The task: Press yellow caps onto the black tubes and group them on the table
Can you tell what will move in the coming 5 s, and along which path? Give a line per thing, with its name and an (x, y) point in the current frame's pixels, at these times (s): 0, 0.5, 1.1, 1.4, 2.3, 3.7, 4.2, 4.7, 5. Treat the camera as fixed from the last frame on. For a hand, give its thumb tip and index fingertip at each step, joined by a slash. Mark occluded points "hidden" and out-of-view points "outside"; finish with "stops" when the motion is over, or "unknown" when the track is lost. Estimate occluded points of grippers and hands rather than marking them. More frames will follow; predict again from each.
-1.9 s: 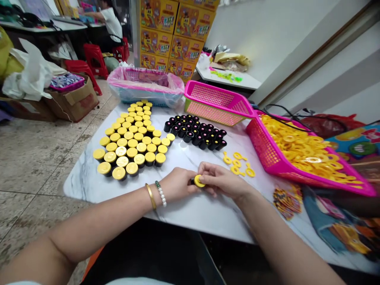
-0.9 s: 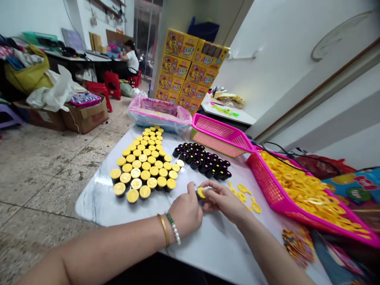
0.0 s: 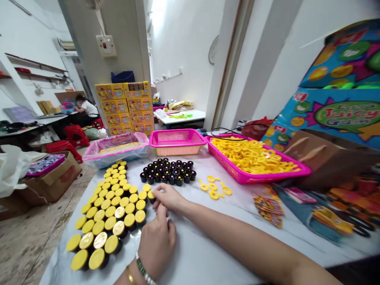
yellow cap: (214, 195) (214, 195) (214, 195) (215, 201) (214, 225) (183, 219) (184, 221) (186, 223) (186, 223)
black tube: hidden (194, 176) (182, 222) (180, 220) (183, 220) hidden (180, 223) (181, 226) (182, 226)
left hand: (166, 221)/(167, 210) (174, 227)/(173, 222) (186, 229)/(186, 212) (185, 230)/(184, 219) (187, 229)/(185, 221) (180, 212)/(185, 230) (191, 232)/(187, 225) stops
right hand: (152, 193)/(155, 194) (197, 178)/(196, 174) (196, 207)/(196, 204) (213, 202)/(217, 199) (210, 222)/(210, 207) (177, 211)/(183, 211) (180, 216)/(184, 216) (182, 217)/(189, 217) (183, 217)/(189, 218)

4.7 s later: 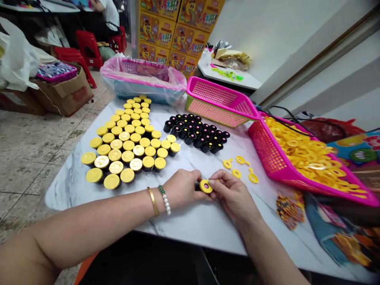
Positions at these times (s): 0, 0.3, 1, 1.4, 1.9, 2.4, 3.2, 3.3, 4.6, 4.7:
yellow cap: (206, 186) (207, 187) (206, 188) (205, 189) (200, 180) (191, 172) (177, 159) stops
black tube: (198, 186) (199, 186) (199, 190) (199, 191) (197, 186) (188, 178) (174, 165) stops
yellow cap: (236, 173) (236, 173) (236, 173) (236, 173) (236, 173) (236, 173) (236, 173) (236, 173) (205, 187) (205, 186)
black tube: hidden hidden hidden hidden hidden hidden (210, 150) (208, 162) (199, 186) (200, 185)
left hand: (213, 200)/(202, 190) (211, 198)/(202, 189) (215, 199)/(207, 185) (208, 197)/(204, 193) (195, 186)/(197, 169) (172, 173)/(182, 153) (186, 175)/(187, 165) (191, 179)/(190, 160) (202, 194)/(211, 191) (208, 192)/(213, 193)
right hand: (207, 181)/(212, 182) (208, 181)/(212, 183) (211, 180)/(210, 178) (205, 185)/(204, 182) (198, 190)/(199, 183) (195, 161)/(192, 154) (210, 153)/(211, 147) (208, 168)/(208, 161) (210, 191)/(204, 183) (211, 191)/(203, 182)

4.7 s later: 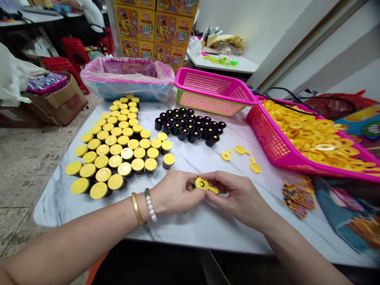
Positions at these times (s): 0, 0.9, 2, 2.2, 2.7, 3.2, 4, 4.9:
yellow cap: (202, 184) (201, 186) (203, 187) (202, 188) (185, 177) (170, 167) stops
black tube: (194, 184) (199, 192) (195, 189) (195, 190) (180, 180) (167, 172) stops
yellow cap: (226, 156) (226, 156) (226, 156) (226, 156) (226, 156) (226, 155) (226, 152) (200, 183)
black tube: hidden hidden (211, 141) (211, 141) (211, 141) (215, 135) (198, 184) (192, 185)
left hand: (202, 191)/(209, 191) (209, 176)/(203, 198) (203, 196)/(202, 196) (204, 196)/(203, 197) (204, 198)/(203, 174) (207, 217)/(201, 213) (196, 192)/(199, 181) (195, 190)/(195, 184)
right hand: (206, 189)/(197, 180) (201, 180)/(202, 180) (203, 187)/(204, 184) (201, 186)/(202, 184) (189, 180)/(190, 178) (210, 140)/(215, 142) (228, 157)/(223, 150) (203, 187)/(196, 179)

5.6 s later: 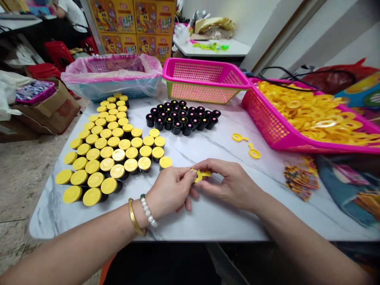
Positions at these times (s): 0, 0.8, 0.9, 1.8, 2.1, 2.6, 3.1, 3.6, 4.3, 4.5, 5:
yellow cap: (197, 176) (196, 174) (195, 174) (195, 174) (194, 173) (190, 175) (161, 152) stops
black tube: (190, 177) (190, 176) (188, 176) (188, 178) (189, 176) (176, 168) (164, 160) (160, 157) stops
yellow cap: (254, 154) (254, 154) (254, 154) (254, 154) (254, 154) (254, 154) (254, 154) (254, 154) (254, 154) (249, 158) (234, 172)
black tube: hidden hidden hidden hidden hidden hidden hidden (188, 127) (196, 177) (191, 178) (193, 178)
left hand: (197, 169)/(202, 183) (202, 185)/(208, 183) (200, 185)/(207, 184) (196, 183)/(198, 181) (196, 183)/(199, 185) (194, 187)/(196, 187) (184, 194)/(182, 193) (192, 181)/(187, 169) (194, 185)/(197, 174) (192, 186)/(194, 177) (197, 186)/(190, 181)
right hand: (200, 177)/(192, 171) (195, 174)/(197, 171) (192, 174)/(198, 171) (207, 169)/(206, 170) (187, 177)/(198, 172) (186, 178)/(191, 175) (161, 146)/(165, 152) (190, 129)/(188, 127) (202, 180)/(203, 176) (238, 136)/(249, 141) (235, 167)/(235, 169)

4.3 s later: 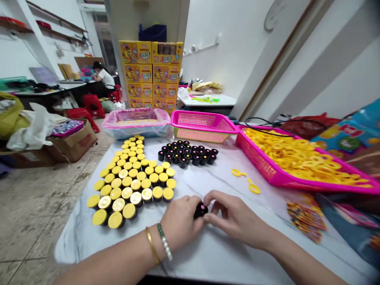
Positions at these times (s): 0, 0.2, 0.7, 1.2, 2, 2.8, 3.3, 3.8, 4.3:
yellow cap: (254, 188) (249, 193) (235, 208) (200, 210) (204, 214) (199, 206) (200, 214) (203, 221) (205, 212)
black tube: (201, 210) (196, 211) (200, 211) (198, 213) (200, 213) (195, 209) (199, 216) (200, 220) hidden
left hand: (200, 219)/(202, 208) (198, 219)/(199, 211) (203, 220)/(196, 215) (204, 223)/(202, 222) (209, 224)/(199, 222) (207, 213)/(198, 227) (198, 203)/(199, 224) (205, 228)/(205, 227) (209, 227)/(202, 200)
right hand: (206, 213)/(207, 209) (233, 175)/(244, 180) (235, 203)/(236, 206) (193, 202)/(204, 208) (204, 203)/(207, 209) (203, 204)/(207, 210) (202, 204)/(205, 212) (202, 216)/(210, 218) (199, 204)/(200, 204)

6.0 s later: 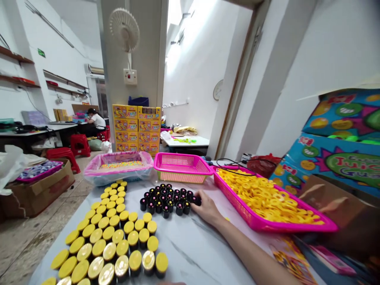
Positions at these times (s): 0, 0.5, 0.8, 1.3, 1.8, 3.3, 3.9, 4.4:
yellow cap: (219, 221) (219, 221) (219, 221) (219, 221) hidden outside outside outside
black tube: (197, 201) (193, 218) (180, 241) (183, 255) (184, 272) outside outside outside
black tube: hidden (197, 221) (185, 244) (186, 253) (193, 254) stops
right hand: (194, 204)/(195, 199) (193, 224)/(193, 216) (185, 253)/(179, 239) (187, 263)/(179, 252) (205, 229)/(196, 212) outside outside outside

